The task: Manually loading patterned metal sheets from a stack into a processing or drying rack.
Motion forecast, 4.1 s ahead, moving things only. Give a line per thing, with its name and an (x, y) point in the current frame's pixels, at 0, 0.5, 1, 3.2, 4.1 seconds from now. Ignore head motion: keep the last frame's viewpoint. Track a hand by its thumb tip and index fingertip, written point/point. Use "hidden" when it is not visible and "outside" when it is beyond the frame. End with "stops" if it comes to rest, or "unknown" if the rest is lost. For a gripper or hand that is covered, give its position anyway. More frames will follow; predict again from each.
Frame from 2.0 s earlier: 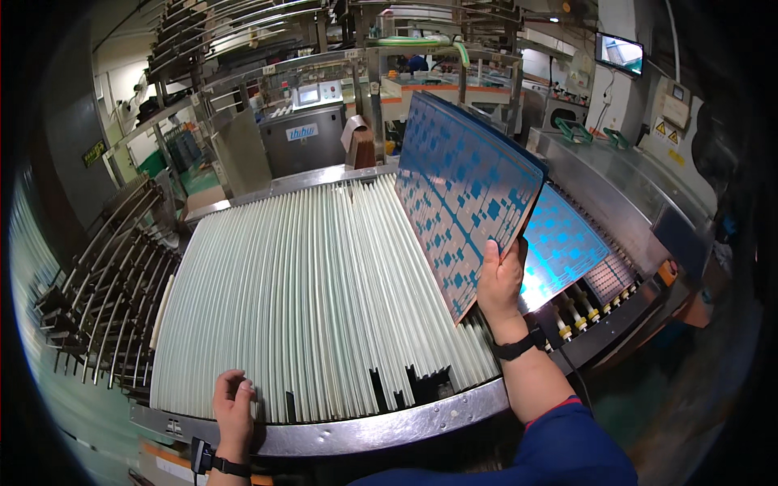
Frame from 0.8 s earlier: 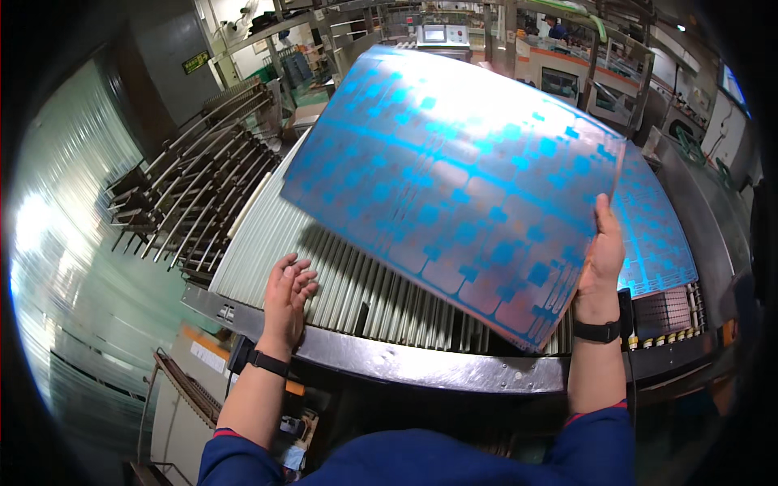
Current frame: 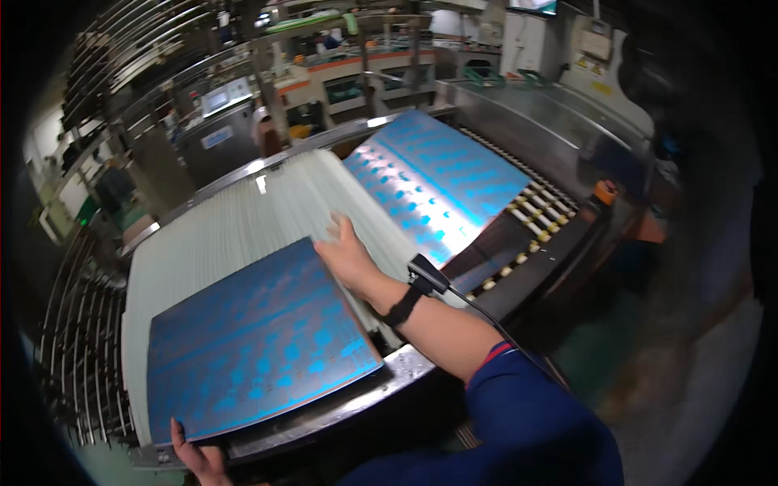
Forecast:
stack of blue square-patterned copper sheets: (255, 340) (245, 341) (245, 348) (168, 286) (103, 426)
single blue square-patterned copper sheet: (435, 185) (420, 170) (367, 130) hidden hidden
left hand: (172, 420)/(182, 401) (164, 421)/(175, 402) (163, 435)/(177, 410) (98, 377)/(96, 362) unknown
right hand: (317, 237)/(326, 225) (467, 198)/(461, 198) (469, 136)/(455, 133) (268, 295)/(268, 290) (197, 254)/(207, 273)

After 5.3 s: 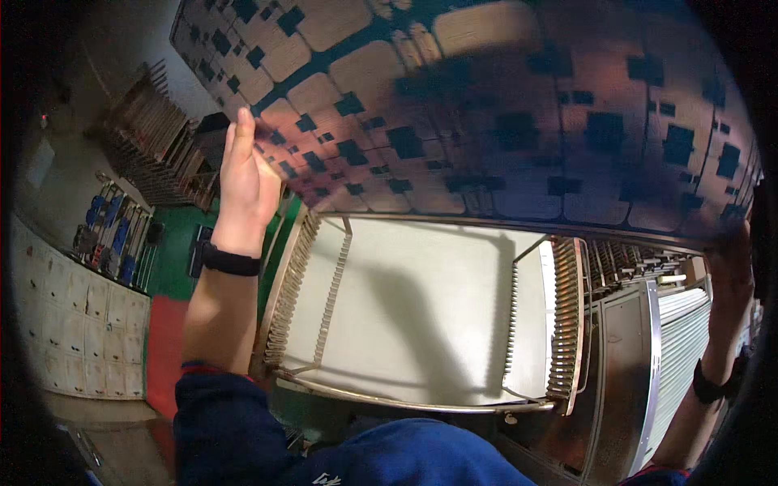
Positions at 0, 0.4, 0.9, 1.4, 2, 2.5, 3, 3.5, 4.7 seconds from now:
stack of blue square-patterned copper sheets: (486, 97) (440, 105) (443, 136) (451, 146) (462, 141) (461, 135) (419, 115) (431, 119) (403, 118)
left hand: (239, 112)/(272, 100) (270, 125)/(282, 121) (289, 140)/(294, 142) (281, 149)/(292, 141) (272, 147)/(279, 137) (273, 144)/(288, 133) (263, 126)/(279, 123) (246, 120)/(258, 118) (248, 113)/(260, 108)
right hand: (716, 254)/(731, 214) (637, 225)/(638, 205) (588, 226)/(589, 217) (566, 225)/(568, 218) (565, 217)/(568, 207) (562, 214)/(565, 204) (592, 217)/(604, 201) (559, 208)/(571, 200) (576, 223)/(582, 222)

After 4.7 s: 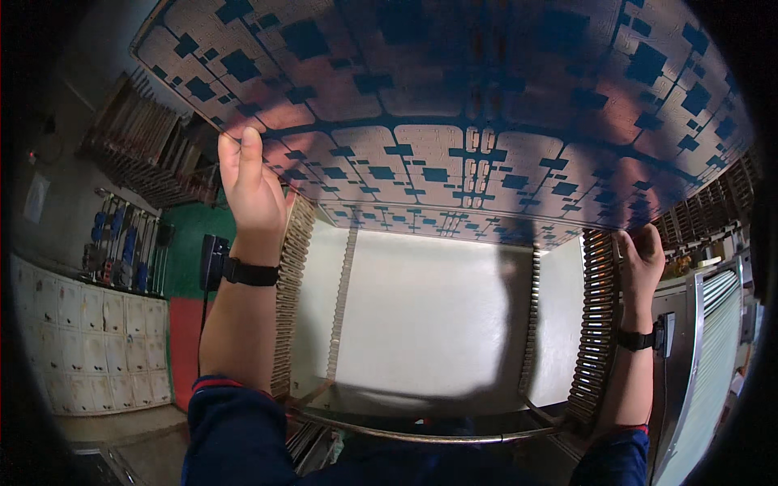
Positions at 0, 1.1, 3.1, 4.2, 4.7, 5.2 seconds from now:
stack of blue square-patterned copper sheets: (456, 122) (467, 127) (450, 184) (426, 196) (388, 257) (388, 257)
slotted metal rack: (438, 328) (438, 328) (438, 328) (438, 328) (409, 228) (382, 205)
left hand: (245, 129)/(259, 119) (246, 129)/(255, 134) (225, 132)/(221, 103) (217, 175)/(196, 146) (168, 202)/(143, 177) (140, 215)/(114, 191)
right hand: (625, 233)/(631, 232) (629, 236)/(640, 227) (657, 219)/(653, 200) (648, 248)/(633, 233) (718, 190)/(721, 97) (699, 145)/(664, 81)

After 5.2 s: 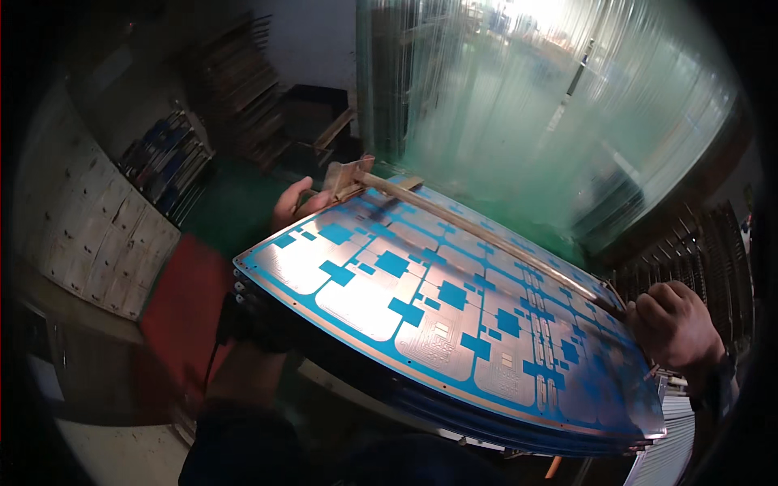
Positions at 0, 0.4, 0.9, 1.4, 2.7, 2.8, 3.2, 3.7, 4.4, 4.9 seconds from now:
slotted metal rack: (462, 273) (462, 276) (469, 268) (456, 336) (513, 331) (512, 323) (523, 346) (535, 363) (551, 344) hidden
left hand: (333, 220)/(322, 188) (334, 225)/(323, 194) (335, 242)/(324, 207) (326, 294)/(306, 256) (409, 417)/(451, 409) (416, 411)/(450, 408) (445, 415)/(442, 409) (448, 432)/(460, 426) (436, 373)/(446, 362) (539, 412)/(554, 388)
right hand: (643, 325)/(640, 311) (627, 329)/(634, 308) (637, 311)/(630, 299) (683, 386)/(675, 381) unknown

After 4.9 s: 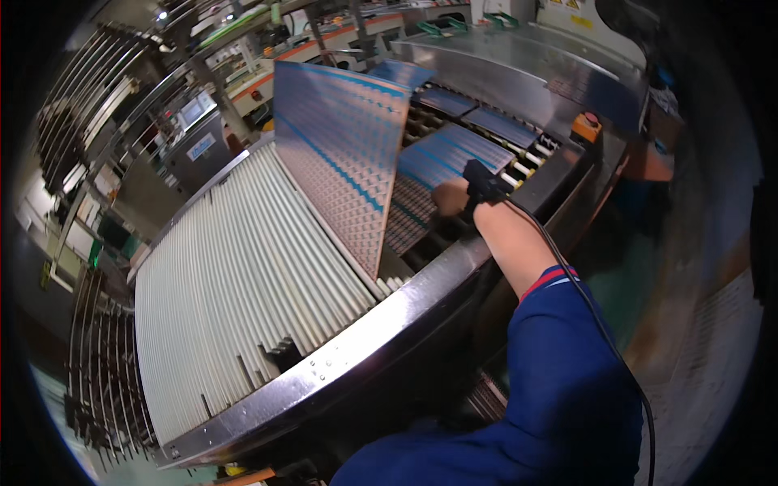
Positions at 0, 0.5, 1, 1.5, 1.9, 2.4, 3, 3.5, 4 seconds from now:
narrow blue striped copper sheet: (432, 176) (419, 166) (420, 169) (430, 138) (448, 134) (436, 135) (427, 138) (449, 135) (436, 123)
left hand: outside (214, 396)/(203, 379) (236, 368)/(229, 355) (235, 371)/(229, 359) (237, 372)/(230, 359) stops
right hand: (440, 207)/(442, 203) (423, 212)/(423, 209) (437, 170)/(444, 174) (419, 157)/(418, 158) (456, 132)/(452, 133) (435, 133)/(433, 135) (421, 138)/(422, 142) (421, 189)/(415, 185) (421, 185)/(414, 175)

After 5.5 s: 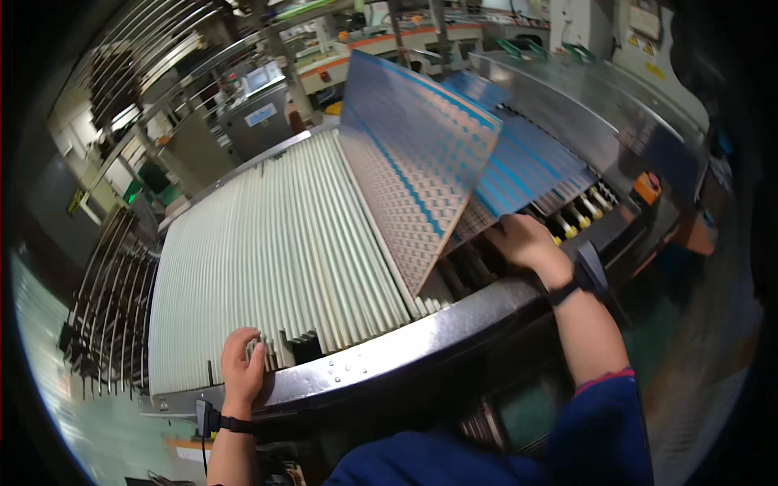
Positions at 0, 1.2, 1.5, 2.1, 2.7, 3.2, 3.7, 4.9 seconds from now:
large blue sheet with copper circles: (407, 170) (95, 415) hidden hidden hidden hidden hidden hidden
right hand: (492, 235)/(501, 222) (134, 450)/(122, 434) unknown

